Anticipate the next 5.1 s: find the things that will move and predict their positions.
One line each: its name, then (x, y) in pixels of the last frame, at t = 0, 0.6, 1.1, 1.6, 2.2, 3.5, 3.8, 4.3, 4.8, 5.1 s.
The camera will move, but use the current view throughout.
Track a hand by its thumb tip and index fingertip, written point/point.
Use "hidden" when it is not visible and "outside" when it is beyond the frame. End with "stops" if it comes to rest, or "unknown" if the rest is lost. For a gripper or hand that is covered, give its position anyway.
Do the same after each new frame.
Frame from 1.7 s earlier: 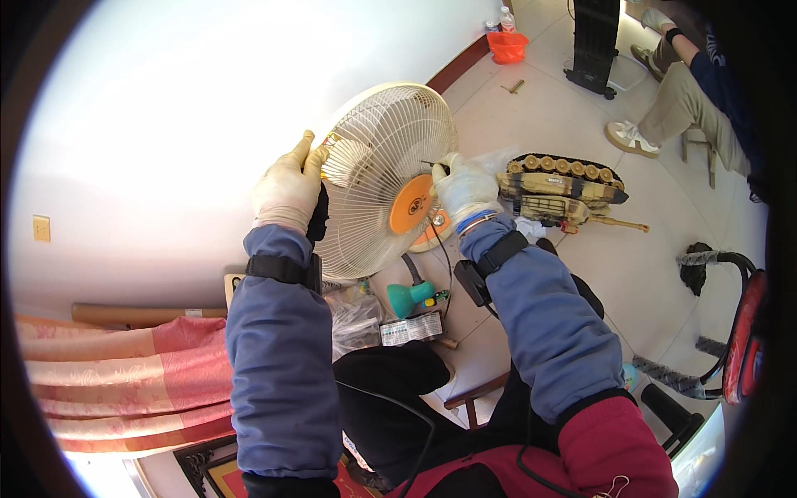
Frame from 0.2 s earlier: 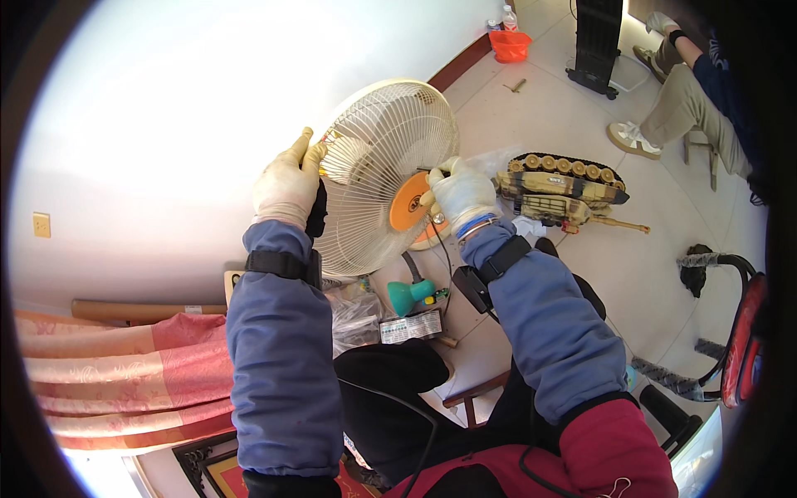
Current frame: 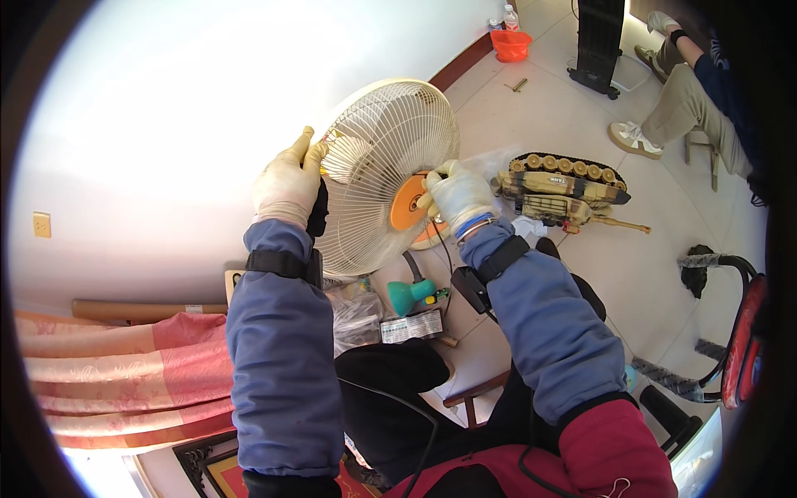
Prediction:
small thin brush: (433, 173) (432, 176) (438, 172) (438, 171) (440, 170) (472, 145) (461, 144) (463, 145) (460, 149) (444, 171)
right hand: (429, 177)/(431, 181) (430, 175)/(433, 181) (437, 173)/(446, 174) (432, 169)/(437, 174) (436, 171)/(436, 176) (477, 145)/(472, 147) (471, 142)/(466, 145) (471, 140)/(467, 145) (463, 145)/(463, 151) (444, 165)/(443, 179)

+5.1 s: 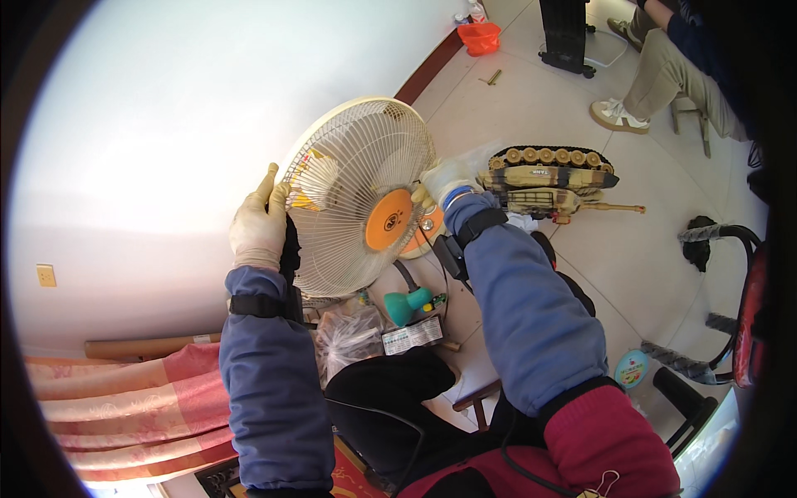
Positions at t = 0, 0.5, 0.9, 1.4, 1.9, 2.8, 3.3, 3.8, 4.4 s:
small thin brush: (421, 181) (434, 156) (435, 159) (432, 149) (433, 144) (419, 176) (434, 149) (429, 145) (428, 143)
right hand: (420, 175)/(421, 188) (433, 158)/(433, 163) (436, 156)/(433, 163) (436, 145)/(436, 150) (438, 142)/(436, 148) (422, 170)/(421, 174) (439, 147)/(437, 150) (433, 144)/(432, 147) (432, 141)/(431, 145)

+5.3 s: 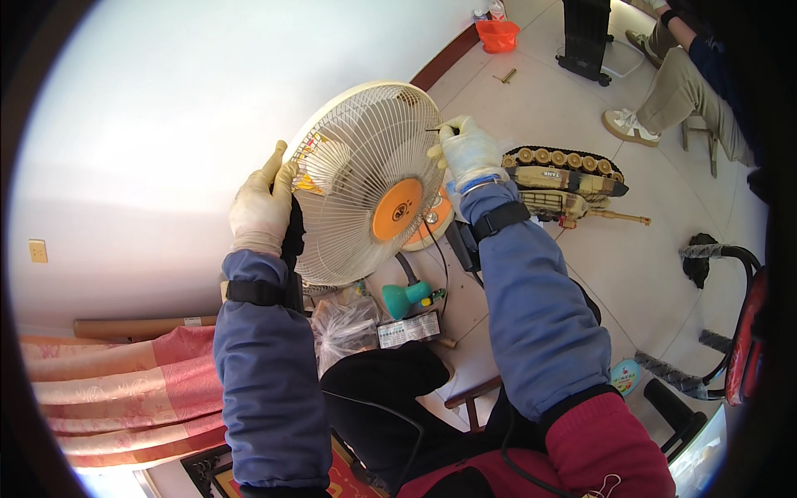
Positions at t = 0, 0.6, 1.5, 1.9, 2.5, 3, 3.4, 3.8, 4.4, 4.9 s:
small thin brush: (440, 129) (440, 133) (435, 153) (449, 132) (441, 142) (442, 144) (442, 136) (444, 135) (448, 126) (444, 141)
right hand: (443, 126)/(444, 131) (435, 133)/(440, 135) (433, 147)/(439, 149) (451, 129)/(454, 133) (437, 141)/(441, 142) (439, 143)/(445, 144) (439, 136)/(445, 138) (441, 135)/(446, 138) (450, 127)/(456, 130) (444, 139)/(445, 144)

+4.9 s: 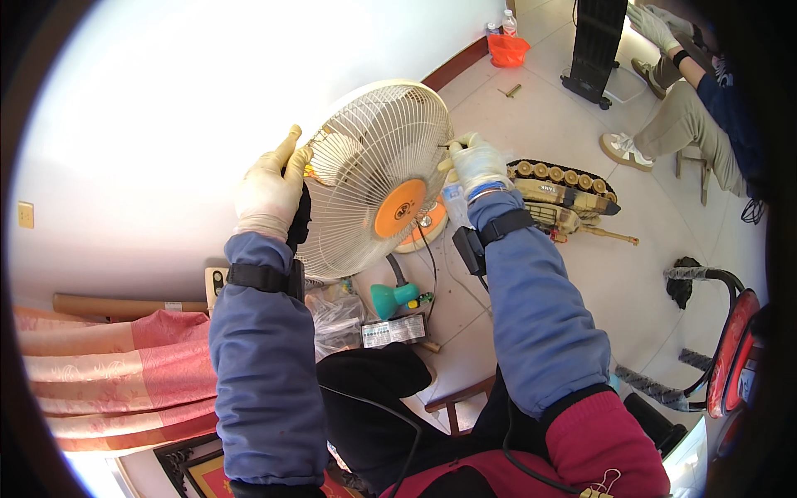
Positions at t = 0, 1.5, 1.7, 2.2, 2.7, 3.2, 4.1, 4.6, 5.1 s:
right hand: (451, 144)/(451, 148) (456, 143)/(457, 146) (455, 138)/(454, 142) (446, 138)/(454, 137) (449, 138)/(457, 137) (448, 137)/(454, 133) (456, 136)/(462, 134) (453, 148)/(454, 153) (452, 148)/(452, 149)

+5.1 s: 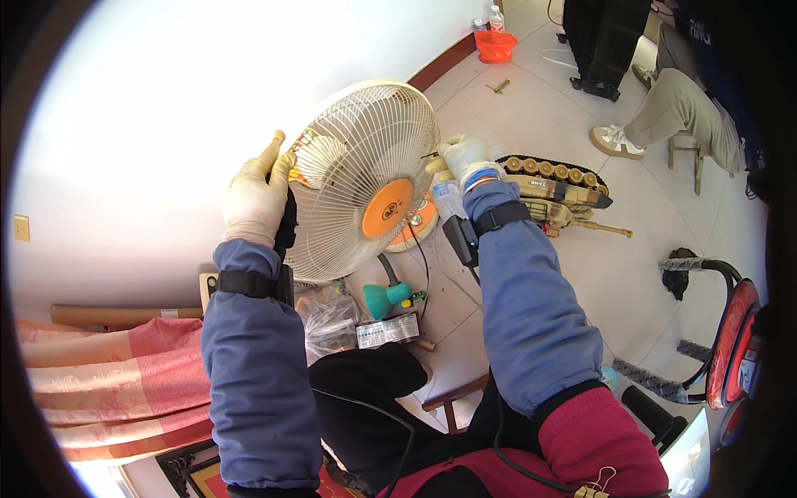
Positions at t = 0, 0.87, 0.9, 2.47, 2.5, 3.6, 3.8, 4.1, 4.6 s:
small thin brush: (435, 153) (465, 137) (468, 137) (434, 193) (434, 192) (420, 197) (423, 196) (436, 190) (432, 189)
black cloth: (288, 220) (283, 222) (282, 220) (254, 236) stops
left hand: (288, 151)/(277, 137) (285, 150)/(275, 137) (284, 150)/(275, 136) (252, 163)/(247, 153) stops
right hand: (438, 146)/(439, 147) (470, 133)/(467, 136) (471, 136)/(468, 138) (440, 192)/(437, 194) (440, 192)/(437, 195) (420, 194)/(420, 197) (426, 191)/(424, 198) (439, 188)/(436, 192) (431, 187)/(428, 190)

